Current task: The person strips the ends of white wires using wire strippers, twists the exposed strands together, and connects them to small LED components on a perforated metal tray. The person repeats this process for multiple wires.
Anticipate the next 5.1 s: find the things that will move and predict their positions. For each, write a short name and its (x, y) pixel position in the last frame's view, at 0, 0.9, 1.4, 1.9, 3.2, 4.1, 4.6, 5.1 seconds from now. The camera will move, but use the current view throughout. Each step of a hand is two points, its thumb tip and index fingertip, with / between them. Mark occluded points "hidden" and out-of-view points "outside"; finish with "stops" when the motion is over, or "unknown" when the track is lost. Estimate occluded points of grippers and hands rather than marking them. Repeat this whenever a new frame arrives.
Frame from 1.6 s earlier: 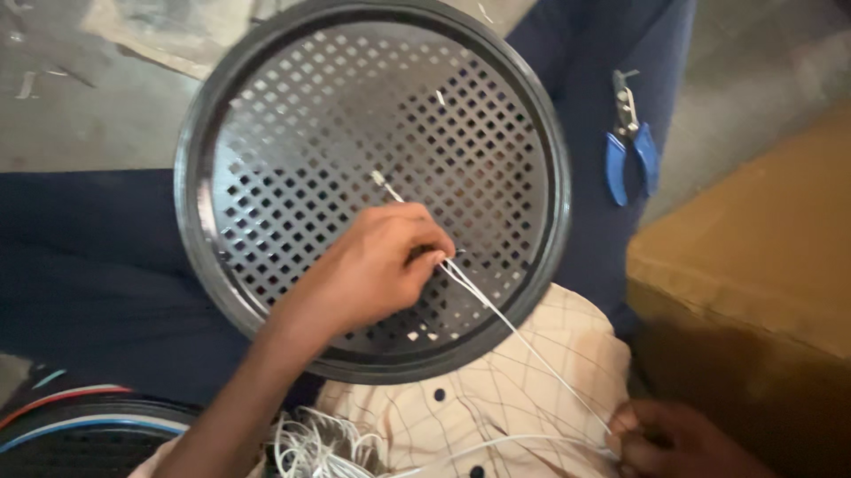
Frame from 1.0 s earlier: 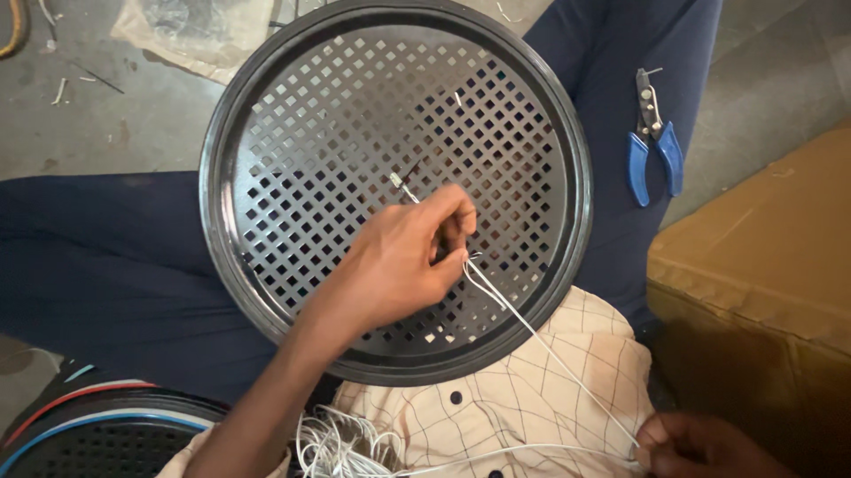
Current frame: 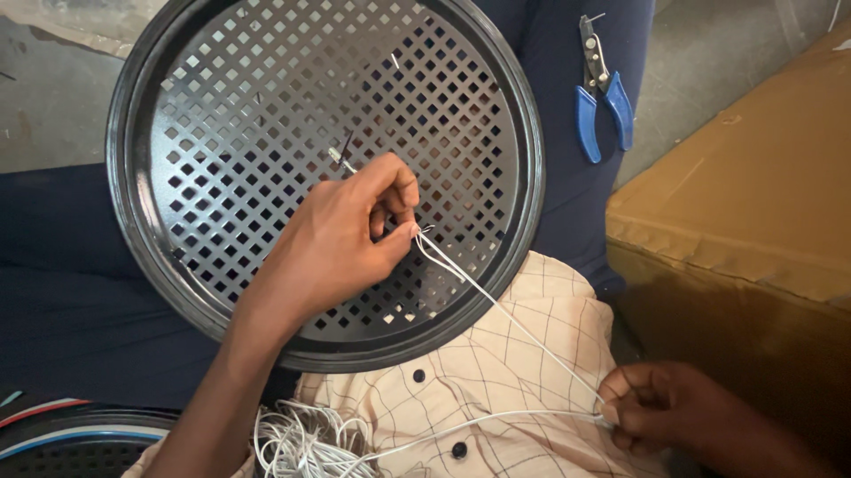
bundle of white wire: (310, 443) (310, 443) (310, 443) (310, 443) (280, 442) (275, 395) (285, 381) (281, 385)
left hand: (406, 231)/(399, 207) (476, 326)/(465, 269) (467, 288)/(449, 236) (414, 254)/(395, 232) unknown
right hand: (617, 422)/(605, 407) (531, 295)/(522, 279) (511, 272)/(511, 275) (472, 245)/(466, 219) outside (92, 276)/(88, 302) (155, 284)/(153, 304) (153, 297)/(149, 310)

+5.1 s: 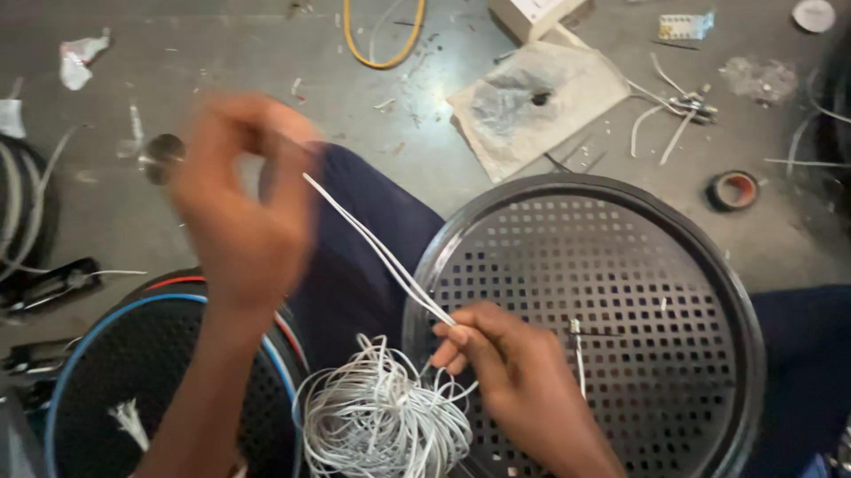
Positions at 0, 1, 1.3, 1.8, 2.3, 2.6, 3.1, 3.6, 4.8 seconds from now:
blue-handled wire stripper: hidden (848, 441) (714, 435) (500, 424) (452, 408) (449, 401) (449, 402) (497, 400) (583, 273)
bundle of white wire: (386, 416) (401, 402) (421, 418) (405, 418) (400, 414) (395, 416) (389, 419) (401, 399) (424, 86)
short piece of white twin wire: hidden hidden hidden hidden hidden hidden hidden (345, 235) (497, 201)
left hand: (300, 128)/(301, 139) (428, 327)/(423, 313) (460, 334)/(448, 323) (455, 339)/(446, 328) (456, 335)/(451, 326) (460, 337)/(452, 327) (455, 338)/(449, 327) (395, 243)/(392, 232) outside/(465, 28)
right hand: (460, 333)/(443, 332) (800, 437)/outside (746, 384)/(784, 378) (522, 445)/(471, 422) (472, 427)/(433, 430) (470, 422)/(439, 413) (464, 411)/(438, 398) (471, 409)/(493, 364) (588, 270)/(553, 247)

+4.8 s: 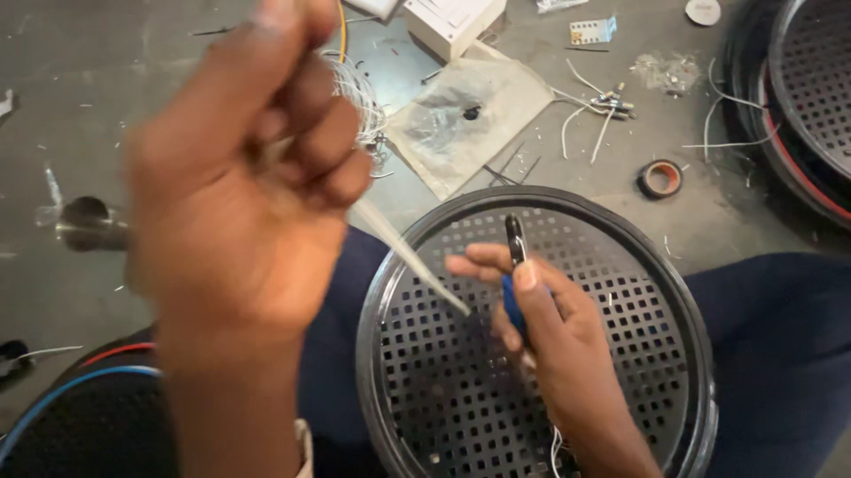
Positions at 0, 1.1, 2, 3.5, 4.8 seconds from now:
blue-handled wire stripper: (516, 272) (610, 238) (599, 242) (579, 256) (635, 234)
short piece of white twin wire: (379, 223) (554, 212) (533, 179) (533, 202) hidden
left hand: (254, 42)/(308, 64) (554, 193)/(558, 151) (568, 177)/(575, 171) (588, 210)/(586, 217) (435, 28)/(427, 21)
right hand: (507, 271)/(474, 254) (591, 241)/(590, 230) (590, 239)/(556, 231) (586, 258)/(548, 242) (642, 229)/(599, 223)

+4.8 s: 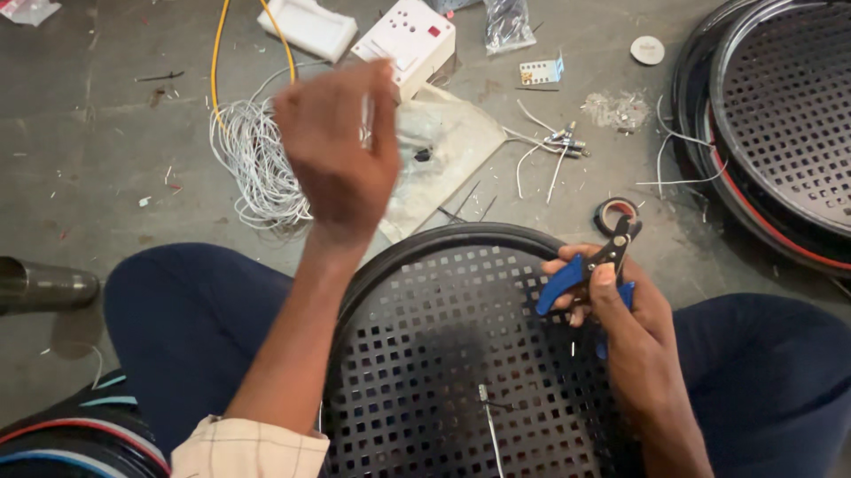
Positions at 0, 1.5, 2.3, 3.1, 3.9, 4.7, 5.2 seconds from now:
blue-handled wire stripper: (598, 270) (579, 270) (573, 276) (581, 268) (571, 252) stops
short piece of white twin wire: hidden (491, 184) (483, 196) (497, 227) (490, 206) stops
left hand: (389, 79)/(380, 73) (452, 127)/(456, 126) (412, 108)/(414, 101) (484, 347)/(468, 320) (487, 391)/(476, 355) (484, 386)/(473, 351) (482, 385)/(471, 350)
right hand: (604, 266)/(564, 258) (564, 268)/(533, 249) (546, 278)/(527, 284) (552, 261)/(540, 270) (541, 249)/(530, 260) stops

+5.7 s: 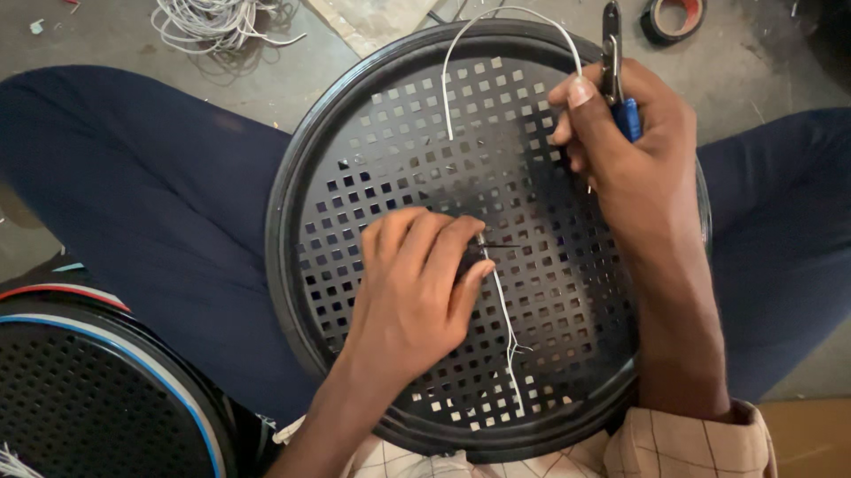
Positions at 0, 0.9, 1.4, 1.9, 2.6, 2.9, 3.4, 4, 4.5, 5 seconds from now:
blue-handled wire stripper: (618, 82) (613, 98) (606, 103) (622, 94) (549, 141) (547, 142) (548, 145) (557, 144) (615, 119) (618, 121)
short piece of white twin wire: (505, 9) (507, 12) outside outside outside outside outside outside outside (566, 37)
left hand: (488, 268)/(477, 225) (464, 216)/(464, 179) (546, 17)/(542, 46) (550, 46)/(541, 70) (521, 4)/(518, 28) (524, 15)/(518, 33) (528, 14)/(518, 33) (528, 9)/(522, 32) (561, 65)/(546, 73) (565, 81)/(542, 87)
right hand: (575, 82)/(558, 98) (569, 96)/(551, 107) (557, 104)/(541, 119) (571, 102)/(555, 104) (527, 154)/(523, 122) (530, 156)/(530, 122) (528, 163)/(546, 125) (528, 151)/(536, 139) (568, 116)/(555, 107) (580, 110)/(558, 130)

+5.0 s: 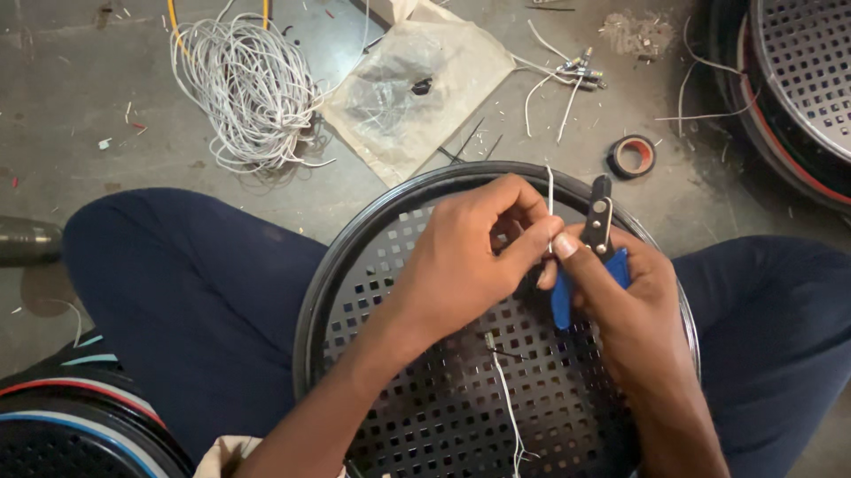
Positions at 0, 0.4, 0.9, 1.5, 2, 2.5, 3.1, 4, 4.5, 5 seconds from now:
blue-handled wire stripper: (594, 250) (603, 242) (609, 244) (637, 265) (598, 244) (576, 250) (576, 254) (588, 269) (766, 240) (629, 247)
short piece of white twin wire: (551, 193) (564, 199) (573, 209) (571, 235) (512, 218) (513, 227) (514, 241) (509, 230) (488, 211) (508, 233)
left hand: (552, 226)/(535, 227) (553, 240)/(550, 226) (547, 226)/(536, 215) (566, 259)/(572, 235) (548, 208)/(532, 193) (553, 206)/(535, 195) (557, 219)/(543, 209) (561, 248)/(534, 234) (536, 207)/(529, 208) (560, 227)/(553, 222)
right hand: (565, 241)/(549, 253) (570, 236)/(559, 248) (566, 240)/(558, 247) (605, 263)/(584, 263) (576, 235)/(578, 201) (563, 251)/(565, 194) (568, 267)/(567, 210) (561, 269)/(562, 255) (727, 203)/(725, 199) (577, 228)/(577, 228)

